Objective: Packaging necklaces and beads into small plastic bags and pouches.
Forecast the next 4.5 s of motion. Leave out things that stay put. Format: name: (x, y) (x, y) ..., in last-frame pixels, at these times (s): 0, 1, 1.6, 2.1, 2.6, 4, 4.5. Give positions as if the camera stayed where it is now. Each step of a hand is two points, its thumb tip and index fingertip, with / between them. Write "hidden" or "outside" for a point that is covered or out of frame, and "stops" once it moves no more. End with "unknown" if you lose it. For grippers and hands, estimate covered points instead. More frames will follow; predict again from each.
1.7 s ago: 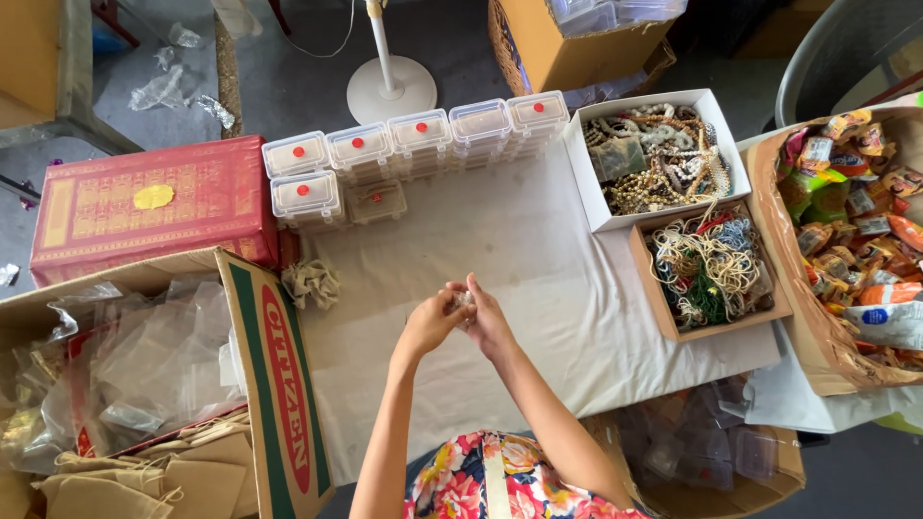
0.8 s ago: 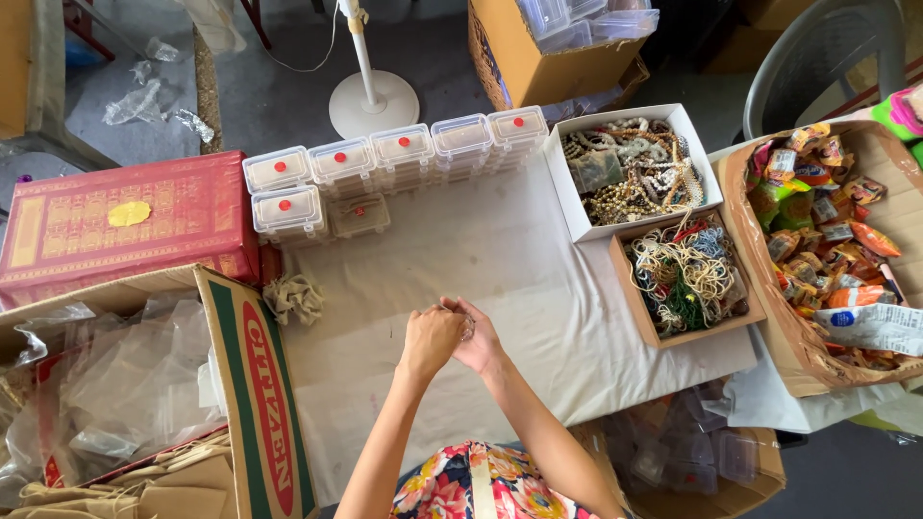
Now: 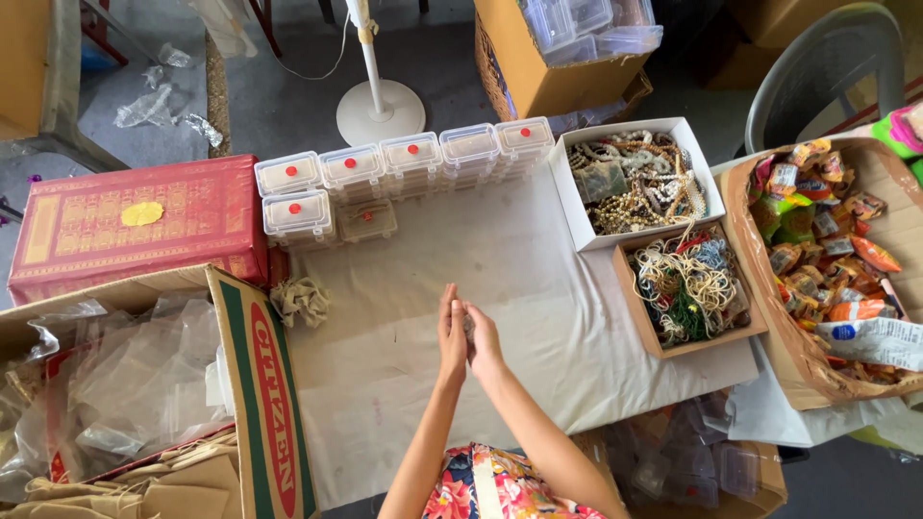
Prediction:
pale beaded necklace: (467, 327) (444, 331) (457, 331) (475, 324) stops
left hand: (458, 303)/(455, 285) (437, 309)/(450, 297) (446, 311)/(457, 305) (458, 307)/(466, 297) (442, 321)/(443, 312) (478, 315)/(463, 298) (452, 307)/(446, 297)
right hand: (470, 304)/(455, 303) (454, 334)/(451, 318) (465, 313)/(467, 305) (494, 304)/(471, 298) (490, 318)/(490, 298) (492, 303)/(483, 297) (492, 317)/(489, 306)

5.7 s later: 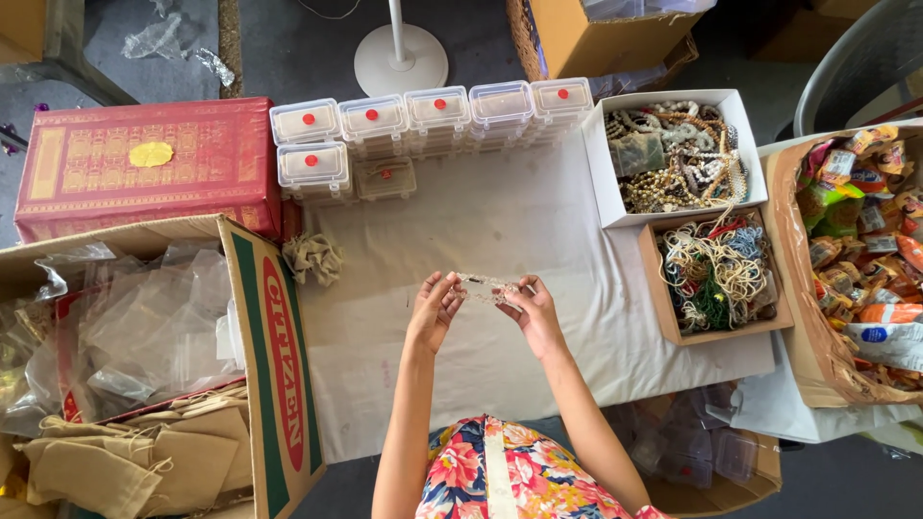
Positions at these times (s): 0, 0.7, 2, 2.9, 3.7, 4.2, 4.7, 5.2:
pale beaded necklace: (486, 288) (477, 300) (484, 305) (483, 297) (492, 306) (476, 295) stops
left hand: (450, 277)/(441, 273) (471, 285)/(468, 277) (485, 307)/(480, 292) (478, 315)/(477, 295) (445, 366)/(441, 353) (511, 518)/(515, 494) unknown
right hand: (508, 296)/(518, 284) (492, 307)/(477, 294) (492, 298)/(487, 292) (493, 306)/(490, 291) (486, 314)/(490, 284) (487, 304)/(482, 266) (490, 307)/(485, 267) (498, 310)/(501, 270)

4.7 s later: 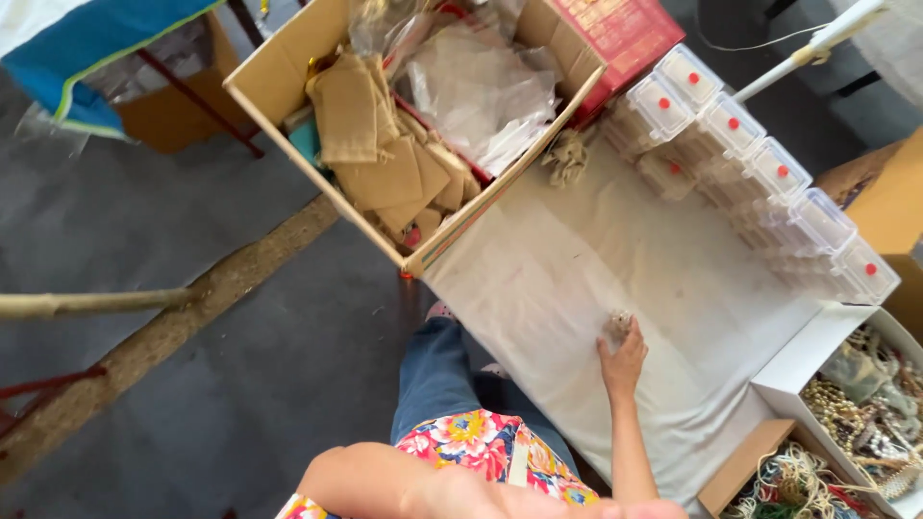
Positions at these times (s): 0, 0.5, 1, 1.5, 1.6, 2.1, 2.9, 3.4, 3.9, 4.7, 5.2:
small clear zip bag: hidden hidden hidden (508, 150) (510, 141) (582, 180) (535, 126) hidden hidden hidden hidden
small clear plastic bag: hidden hidden hidden hidden hidden hidden hidden (527, 73) (555, 75) hidden hidden
right hand: (596, 338)/(634, 315) (596, 346)/(636, 330) (591, 344)/(631, 327) (583, 337)/(623, 324) (582, 336)/(623, 323) (573, 334)/(616, 323) (583, 338)/(623, 323) (584, 340)/(626, 330) (577, 340)/(617, 328) (573, 341)/(617, 330) (581, 340)/(625, 332)

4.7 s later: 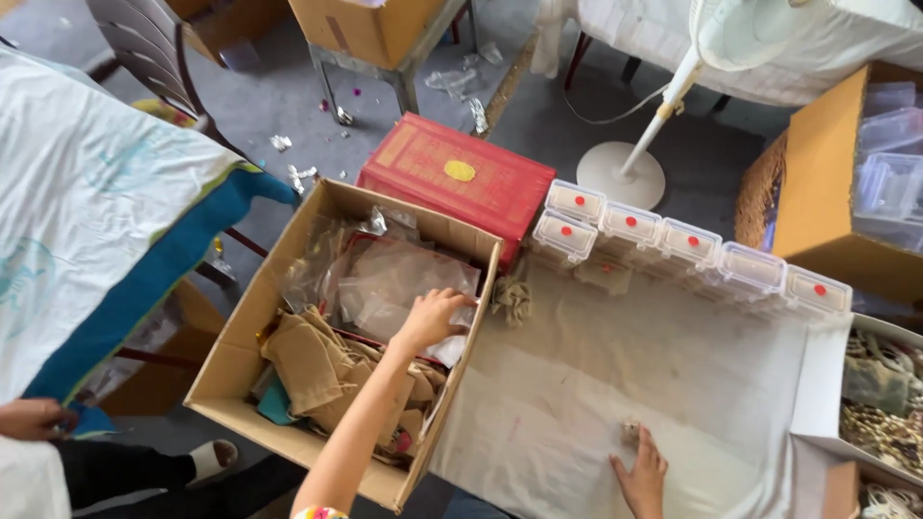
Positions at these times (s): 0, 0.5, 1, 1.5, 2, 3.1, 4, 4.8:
small clear zip bag: hidden hidden hidden (410, 284) (440, 271) (638, 415) (636, 401) (624, 439)
left hand: (467, 327)/(474, 301) (452, 299)/(442, 294) (454, 304)/(442, 275) (445, 292)/(426, 279) (426, 278)/(421, 282) (626, 411)/(623, 417) (624, 400)/(621, 403) (609, 426)/(602, 423)
right hand: (611, 458)/(646, 427) (617, 458)/(654, 429) (610, 458)/(649, 427) (610, 451)/(650, 419) (604, 433)/(658, 414) (655, 450)/(667, 423) (645, 452)/(647, 434) (659, 431)/(663, 406)

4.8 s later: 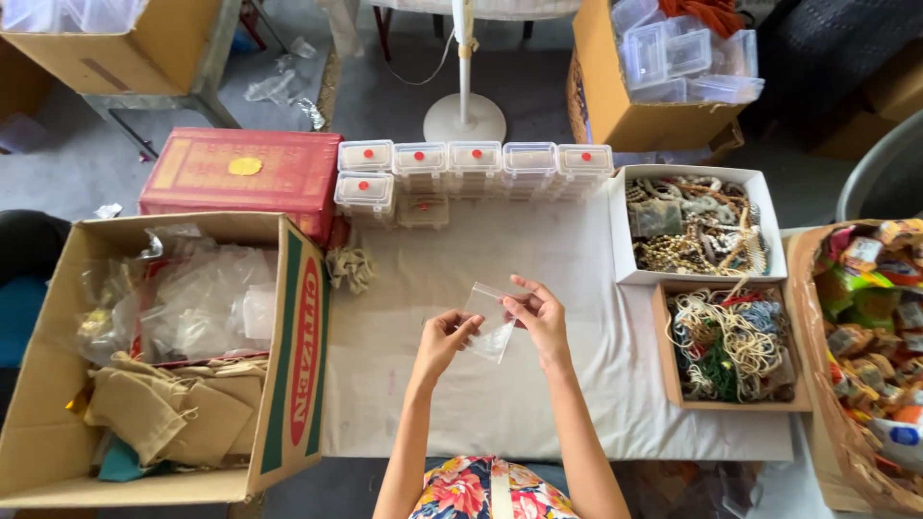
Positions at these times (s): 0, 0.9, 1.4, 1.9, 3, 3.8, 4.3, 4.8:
pale beaded necklace: (487, 345) (487, 345) (487, 345) (487, 345) (487, 345) (498, 341) (504, 340) (478, 322)
small clear zip bag: (490, 321) (481, 315) (504, 305) (497, 306) (469, 305) (468, 310) (465, 304) (460, 305)
left hand: (476, 316)/(473, 318) (501, 338)/(481, 291) (489, 323)/(482, 306) (477, 317)/(479, 309) (464, 316)/(468, 295) (451, 318)/(458, 298) (461, 312)/(463, 297) (456, 330)/(460, 318)
right hand: (508, 299)/(511, 279) (499, 308)/(495, 307) (493, 313)/(499, 316) (493, 312)/(500, 310) (500, 308)/(507, 288) (498, 346)/(488, 337) (518, 322)/(510, 315) (507, 314)/(492, 314)

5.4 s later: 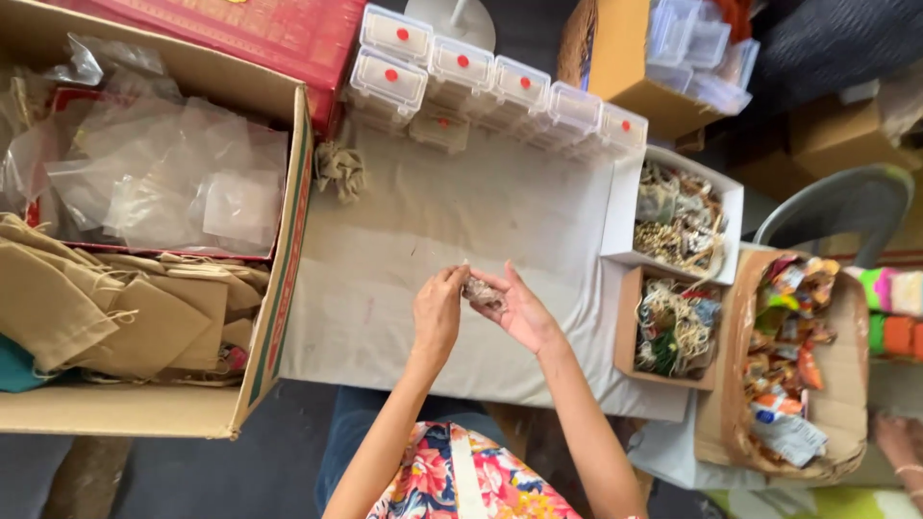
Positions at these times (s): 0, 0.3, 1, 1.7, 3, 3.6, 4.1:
pale beaded necklace: (483, 294) (482, 287) (501, 283) hidden (522, 299) (495, 303) (487, 307)
small clear zip bag: (464, 277) (447, 266) (476, 268) (467, 288) (502, 281) (483, 281) (480, 298)
left hand: (454, 286)/(463, 262) (456, 286)/(464, 264) (472, 282)/(470, 271) (458, 285)/(461, 278) (491, 298)/(487, 275) (473, 284)/(471, 281) (484, 312)/(476, 275)
right hand: (509, 263)/(469, 273) (498, 283)/(477, 272) (478, 289)/(491, 272) (476, 306)/(480, 285) (525, 280)/(539, 246) (496, 284)/(492, 278) (493, 287)/(491, 274)

